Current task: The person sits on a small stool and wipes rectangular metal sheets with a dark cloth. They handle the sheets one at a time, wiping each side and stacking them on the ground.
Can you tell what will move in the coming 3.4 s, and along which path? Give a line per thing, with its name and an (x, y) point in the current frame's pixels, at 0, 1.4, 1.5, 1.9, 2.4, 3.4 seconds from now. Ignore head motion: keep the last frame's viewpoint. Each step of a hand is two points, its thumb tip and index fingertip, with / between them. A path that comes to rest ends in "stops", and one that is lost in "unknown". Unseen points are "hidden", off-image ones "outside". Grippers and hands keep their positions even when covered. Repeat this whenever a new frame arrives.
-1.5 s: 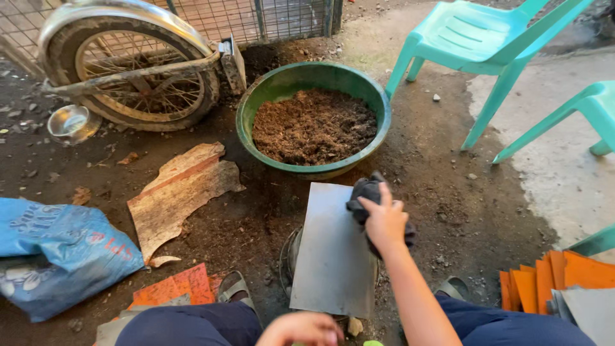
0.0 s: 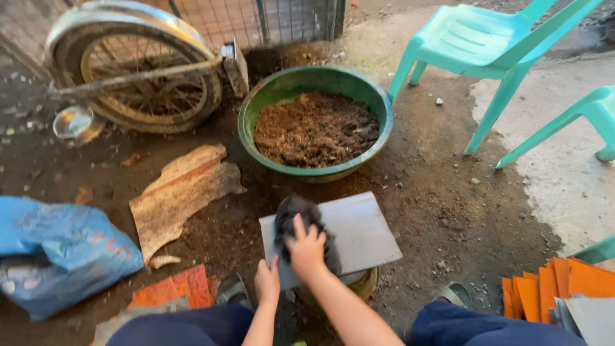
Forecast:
dark cloth: (300, 226) (420, 208) (393, 209) (369, 238) (402, 196) (344, 235)
rectangular metal sheet: (332, 240) (329, 249) (323, 248) (324, 249) (329, 237) (241, 201)
left hand: (278, 243)/(269, 253) (274, 248)/(267, 256) (274, 248)/(267, 257) (273, 249)/(265, 257) (266, 210)/(267, 211) (172, 225)/(169, 222)
right hand: (292, 244)/(287, 234) (411, 217)/(404, 200) (378, 223)/(369, 216) (363, 258)/(355, 248) (410, 206)/(403, 178) (342, 255)/(337, 231)

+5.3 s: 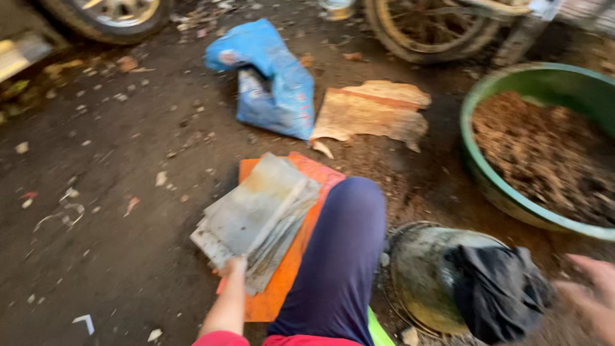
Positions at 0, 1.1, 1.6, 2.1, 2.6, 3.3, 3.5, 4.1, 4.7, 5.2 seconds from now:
dark cloth: (498, 290) (492, 283) (534, 313) outside (448, 249) outside (461, 254) outside (578, 304) outside
rectangular metal sheet with rust stain: (252, 207) (263, 200) (271, 84) (488, 274) (477, 293) (478, 293) (476, 291) (474, 280) (472, 268) (484, 282)
left hand: (243, 240)/(227, 256) (235, 200)/(235, 198) (234, 158)/(227, 156) (423, 236)/(424, 234) (426, 226)/(414, 230) (428, 228)/(411, 231) (429, 230)/(410, 234) (420, 229)/(408, 239) (422, 239)/(411, 240) (491, 343)/(490, 337)

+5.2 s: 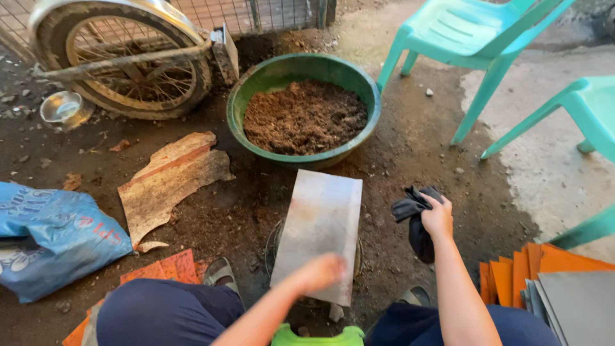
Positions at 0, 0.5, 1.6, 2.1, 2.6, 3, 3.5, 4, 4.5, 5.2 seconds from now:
dark cloth: (417, 219) (417, 214) (313, 211) (413, 201) (342, 229) (411, 197) (339, 209) (395, 179) (321, 231) (396, 231)
rectangular metal sheet with rust stain: (319, 235) (321, 237) (328, 236) (324, 237) (321, 241) (323, 238) (324, 241) (330, 237) (332, 240) (325, 221)
left hand: (352, 270)/(352, 265) (310, 180)/(302, 184) (266, 228)/(265, 238) (267, 233)/(265, 242) (264, 236)/(261, 245) (266, 236)/(264, 247) (266, 238)/(264, 248) (269, 234)/(270, 245) (270, 233)/(271, 241) (267, 190)/(268, 189)
right hand: (426, 207)/(421, 185) (426, 206)/(421, 184) (302, 227)/(295, 219) (403, 193)/(399, 183) (343, 251)/(331, 237) (399, 201)/(393, 190) (321, 215)/(313, 208) (389, 185)/(381, 172) (320, 253)/(311, 244) (400, 210)/(395, 191)

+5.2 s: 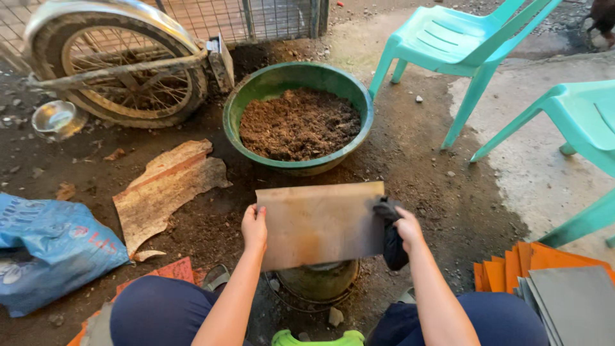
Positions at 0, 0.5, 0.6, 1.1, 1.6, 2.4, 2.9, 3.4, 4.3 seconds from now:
dark cloth: (391, 234) (298, 176) (282, 186) (404, 212) (420, 180) (429, 155) (370, 224) (385, 251) (342, 225)
rectangular metal sheet with rust stain: (322, 225) (333, 214) (329, 215) (319, 214) (338, 186) (345, 184) (335, 188) (322, 191) (309, 251)
left hand: (265, 196)/(265, 195) (261, 206)/(263, 199) (258, 207)/(260, 199) (253, 204)/(255, 200) (264, 207)/(264, 200) (338, 154)/(326, 134) (366, 161)/(359, 154) (256, 159)/(255, 159) (250, 230)/(253, 235)
right hand: (394, 212)/(389, 195) (311, 190)/(295, 175) (285, 199)/(271, 186) (413, 192)/(417, 177) (416, 169)/(413, 156) (428, 149)/(422, 137) (373, 211)/(378, 197) (392, 216)/(391, 208) (333, 247)/(324, 232)

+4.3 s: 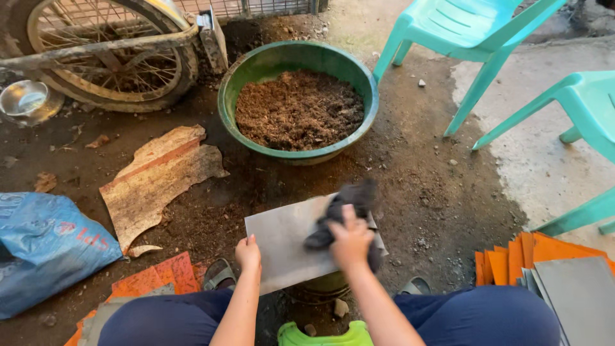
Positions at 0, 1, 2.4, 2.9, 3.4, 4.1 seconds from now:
dark cloth: (346, 216) (410, 223) (279, 227) (405, 227) (413, 225) (404, 218)
rectangular metal sheet with rust stain: (312, 242) (317, 229) (311, 233) (312, 235) (329, 226) (327, 234)
left hand: (251, 223)/(254, 228) (277, 263)/(268, 248) (243, 230)/(243, 236) (245, 232)/(243, 239) (341, 298)/(339, 302) (288, 191)/(277, 184)
right hand: (337, 238)/(327, 223) (419, 204)/(424, 189) (274, 234)/(262, 228) (405, 206)/(407, 198) (424, 209)/(425, 191) (410, 203)/(409, 185)

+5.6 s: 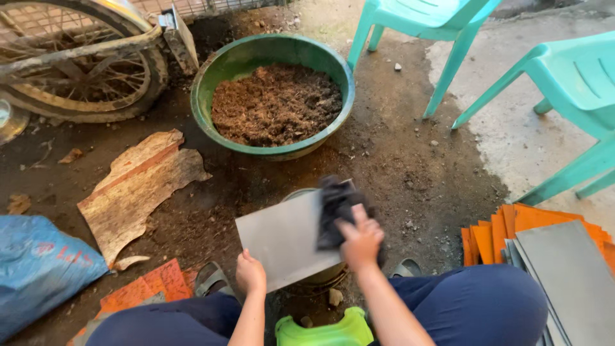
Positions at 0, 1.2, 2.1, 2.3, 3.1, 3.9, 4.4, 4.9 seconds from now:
dark cloth: (342, 213) (398, 194) (384, 226) (385, 198) (359, 198) (332, 250) stops
rectangular metal sheet with rust stain: (300, 235) (308, 231) (308, 237) (292, 222) (288, 222) (324, 190) (601, 289) hidden
left hand: (242, 240)/(246, 248) (249, 216)/(247, 219) (250, 219)/(249, 219) (226, 214)/(230, 219) (227, 229)/(234, 236) (236, 211)/(246, 196) (186, 208)/(182, 191) outside
right hand: (349, 238)/(338, 223) (406, 177)/(399, 164) (393, 192)/(384, 182) (398, 185)/(388, 169) (354, 205)/(348, 199) (363, 212)/(356, 198) (602, 278)/(604, 267) (544, 207)/(544, 201)

